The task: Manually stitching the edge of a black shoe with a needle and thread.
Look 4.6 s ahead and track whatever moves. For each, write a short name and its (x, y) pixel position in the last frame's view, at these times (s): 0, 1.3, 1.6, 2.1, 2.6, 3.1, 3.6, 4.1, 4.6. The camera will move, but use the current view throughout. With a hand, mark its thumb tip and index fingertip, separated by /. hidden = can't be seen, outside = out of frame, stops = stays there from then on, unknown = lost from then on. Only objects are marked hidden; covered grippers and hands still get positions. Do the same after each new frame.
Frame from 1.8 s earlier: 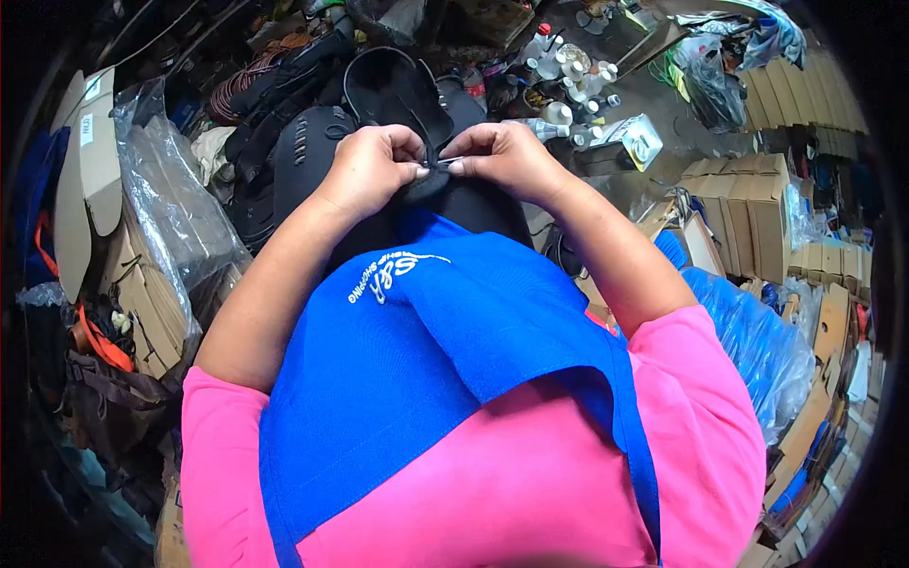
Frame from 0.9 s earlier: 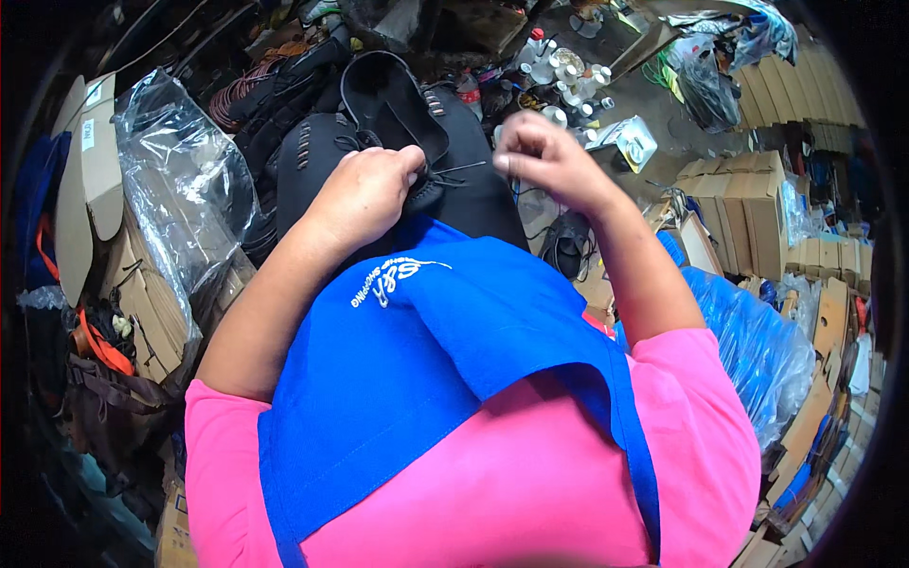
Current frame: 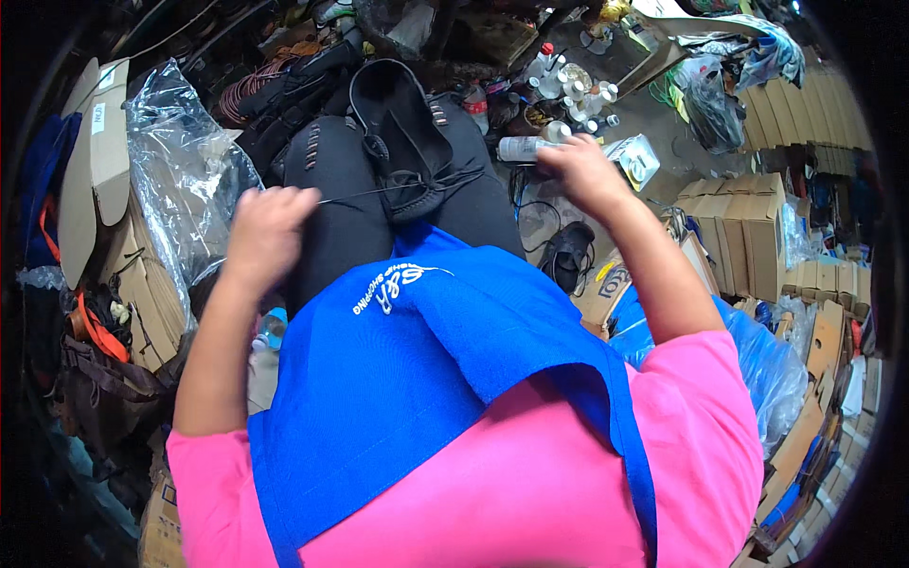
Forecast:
black stitching thread: (419, 185) (449, 173) (451, 181) (441, 183) (430, 185) (419, 187) (442, 181) stops
left hand: (296, 212)/(310, 200) (420, 170)/(424, 153) (427, 174)/(431, 163) (416, 185)/(447, 169) (419, 151)/(430, 141) (377, 197)/(383, 174) (301, 105)/(322, 148) (269, 79)/(290, 103) (441, 164)/(441, 144)
right hand: (548, 170)/(540, 165) (472, 157)/(459, 149) (463, 177)/(453, 168) (476, 191)/(454, 181) (461, 182)/(449, 181) (446, 185)/(445, 170) (521, 187)/(517, 179) (578, 186)/(545, 184) (460, 189)/(471, 181)

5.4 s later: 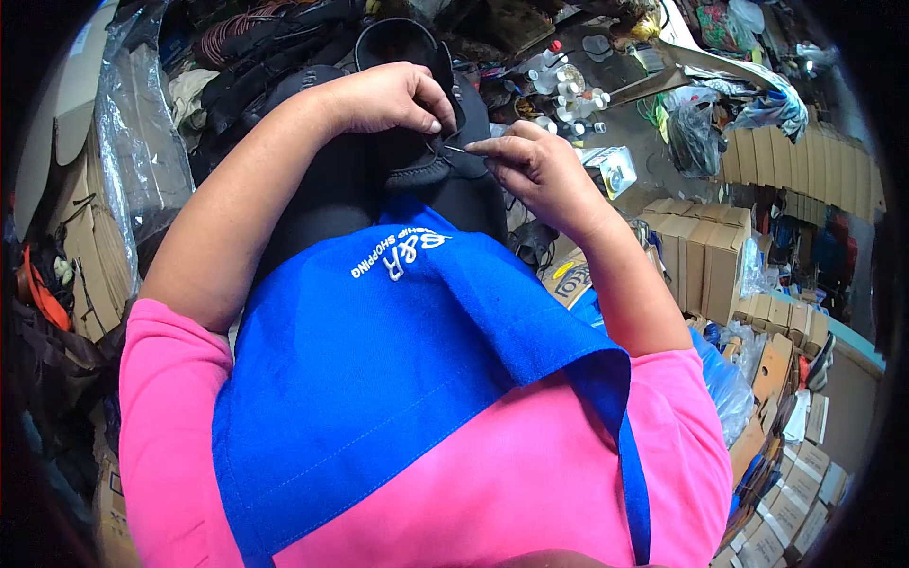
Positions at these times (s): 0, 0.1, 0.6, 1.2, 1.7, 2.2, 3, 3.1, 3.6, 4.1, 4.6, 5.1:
metal sewing needle: (456, 148) (457, 149) (451, 142) (453, 145) (446, 147) (444, 147) (439, 148) (438, 148) (437, 150) (450, 151) stops
black stitching thread: (443, 156) (443, 156) (442, 153) (454, 161) (391, 137) (370, 137) (425, 152) (426, 153) (428, 156) stops
left hand: (435, 136)/(448, 130) (433, 137)/(449, 131) (432, 137)/(451, 130) (422, 147)/(452, 131) (165, 62)/(184, 40) (255, 88)/(275, 53) (382, 144)/(405, 138) (383, 145)/(403, 138) (396, 136)/(415, 131) (392, 144)/(405, 138) (393, 152)/(402, 136) (400, 155)/(403, 137)
right hand: (496, 169)/(476, 151) (498, 167)/(477, 148) (487, 162)/(468, 146) (477, 161)/(459, 148) (470, 165)/(455, 150) (473, 191)/(443, 158) (477, 153)/(449, 143) (475, 152)/(447, 145) (466, 155)/(442, 145) (466, 166)/(446, 144) (457, 163)/(446, 141) (452, 159)/(442, 142)

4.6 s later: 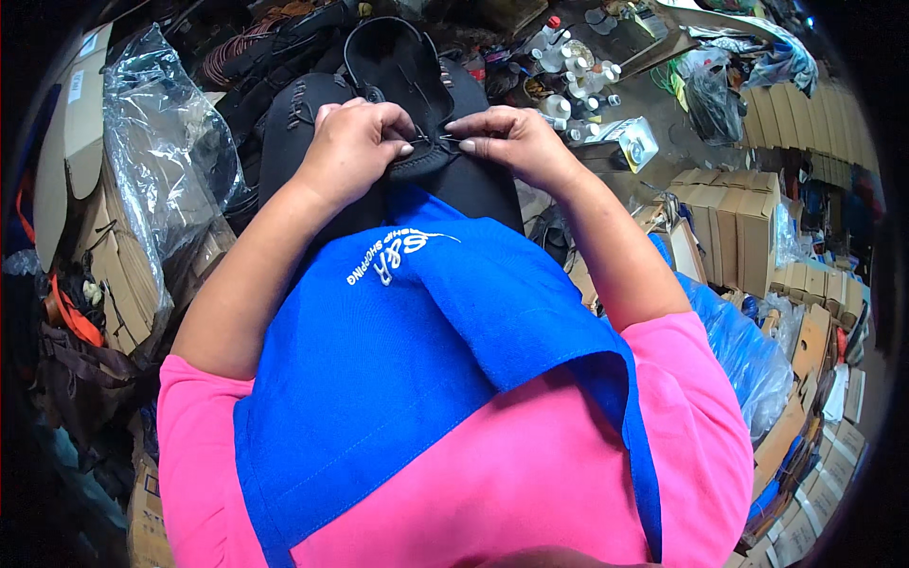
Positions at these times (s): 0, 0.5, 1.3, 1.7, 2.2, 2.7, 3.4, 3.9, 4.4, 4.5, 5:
metal sewing needle: (452, 138) (450, 134) (473, 124) (500, 111) (501, 93) (502, 73) (475, 102) (445, 133) (444, 141) hidden hidden
metal sewing needle: (419, 142) (417, 136) (410, 139) (377, 132) (323, 122) (257, 115) hidden hidden (421, 133) (422, 135) (411, 102)
black stitching thread: (438, 146) (438, 147) (446, 139) (467, 137) (425, 137) (424, 131) (441, 131) (441, 140) hidden hidden hidden
left hand: (397, 146)/(403, 129) (405, 148)/(405, 130) (395, 142)/(393, 132) (403, 136)/(409, 131) (362, 151)/(373, 144) (223, 101)/(247, 102) (374, 125)/(381, 93) (423, 132)/(432, 117) (406, 147)/(436, 134) (406, 145)/(434, 131) (404, 123)/(413, 86)
right hand: (462, 149)/(449, 129) (456, 145)/(445, 130) (468, 137)/(471, 132) (495, 112)/(497, 107) (484, 134)/(471, 130) (534, 47)/(511, 56) (496, 113)/(484, 99) (462, 137)/(455, 126) (475, 147)/(456, 143) (466, 145)/(452, 142) (444, 143)/(437, 130)

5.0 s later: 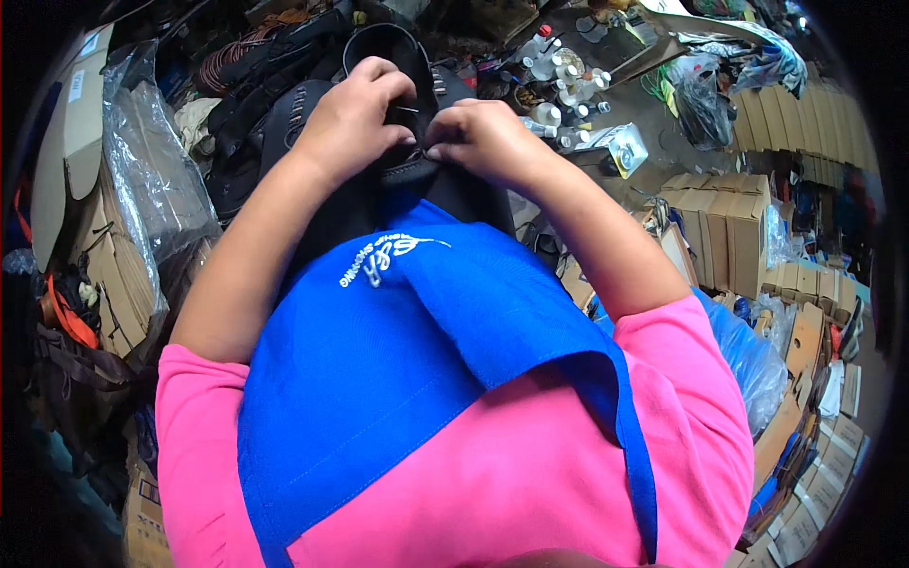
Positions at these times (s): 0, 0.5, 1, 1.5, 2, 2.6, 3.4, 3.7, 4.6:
metal sewing needle: hidden hidden hidden hidden hidden (467, 135) (449, 134) (447, 135) hidden
black stitching thread: hidden (408, 144) (422, 145) (404, 134) (428, 140) (458, 148) (450, 145) (448, 145) (405, 130)
left hand: (399, 130)/(409, 94) (270, 167)/(255, 183) (266, 41)/(261, 84) (386, 109)/(370, 100) (420, 121)/(428, 101) (425, 127)/(423, 109) (427, 127)/(439, 120) (433, 128)/(446, 118) (351, 136)/(388, 107)
right hand: (438, 150)/(431, 138) (562, 105)/(536, 105) (508, 190)/(531, 198) (438, 128)/(430, 81) (439, 153)/(464, 145) (495, 155)/(492, 144) (483, 142)/(460, 129) (479, 143)/(460, 134) (477, 168)/(449, 140)

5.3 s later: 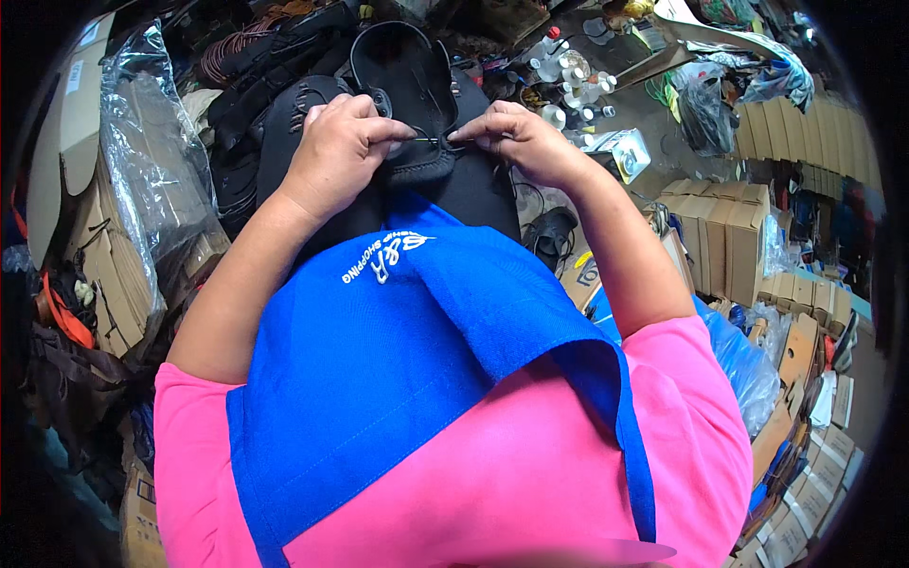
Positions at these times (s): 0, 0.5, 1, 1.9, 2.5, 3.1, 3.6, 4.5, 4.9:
metal sewing needle: (445, 141) (446, 138) (452, 139) (452, 140) (444, 138) hidden hidden hidden (461, 114)
black stitching thread: (430, 142) (434, 144) (436, 145) (437, 147) (434, 149) (464, 137) (438, 136) (422, 135) (456, 137)
left hand: (388, 145)/(406, 134) (394, 146)/(409, 136) (393, 150)/(412, 136) (396, 151)/(400, 134) (405, 139)/(407, 129) (404, 142)/(403, 138) (400, 150)/(402, 142) (133, 176)/(146, 181) (416, 132)/(425, 104)
right hand: (483, 146)/(455, 135) (475, 147)/(450, 137) (476, 151)/(454, 139) (462, 153)/(448, 132) (454, 140)/(458, 136) (511, 127)/(517, 118) (481, 140)/(466, 133) (634, 100)/(626, 103) (482, 122)/(474, 109)

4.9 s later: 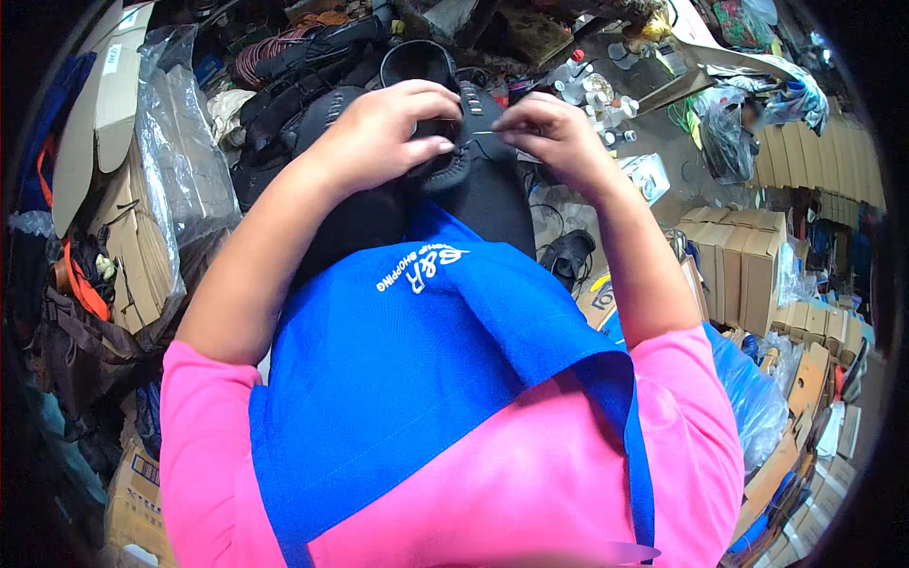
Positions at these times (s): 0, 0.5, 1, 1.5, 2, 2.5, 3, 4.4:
metal sewing needle: (486, 132) (475, 154) (471, 156) hidden hidden hidden hidden (524, 147)
black stitching thread: (480, 153) (469, 160) (467, 159) (465, 157) (462, 156) (466, 157) (451, 154) (491, 173)
left hand: (442, 146)/(452, 120) (454, 153)/(461, 140) (438, 162)/(467, 151) (436, 155)/(453, 142) (359, 202)/(374, 156) (331, 34)/(335, 71) (279, 69)/(287, 88) (467, 136)/(469, 116)
right hand: (506, 141)/(498, 128) (492, 155)/(482, 147) (499, 167)/(483, 160) (485, 164)/(472, 162) (529, 157)/(519, 167) (501, 175)/(527, 184) (559, 132)/(561, 104) (537, 179)/(560, 191)

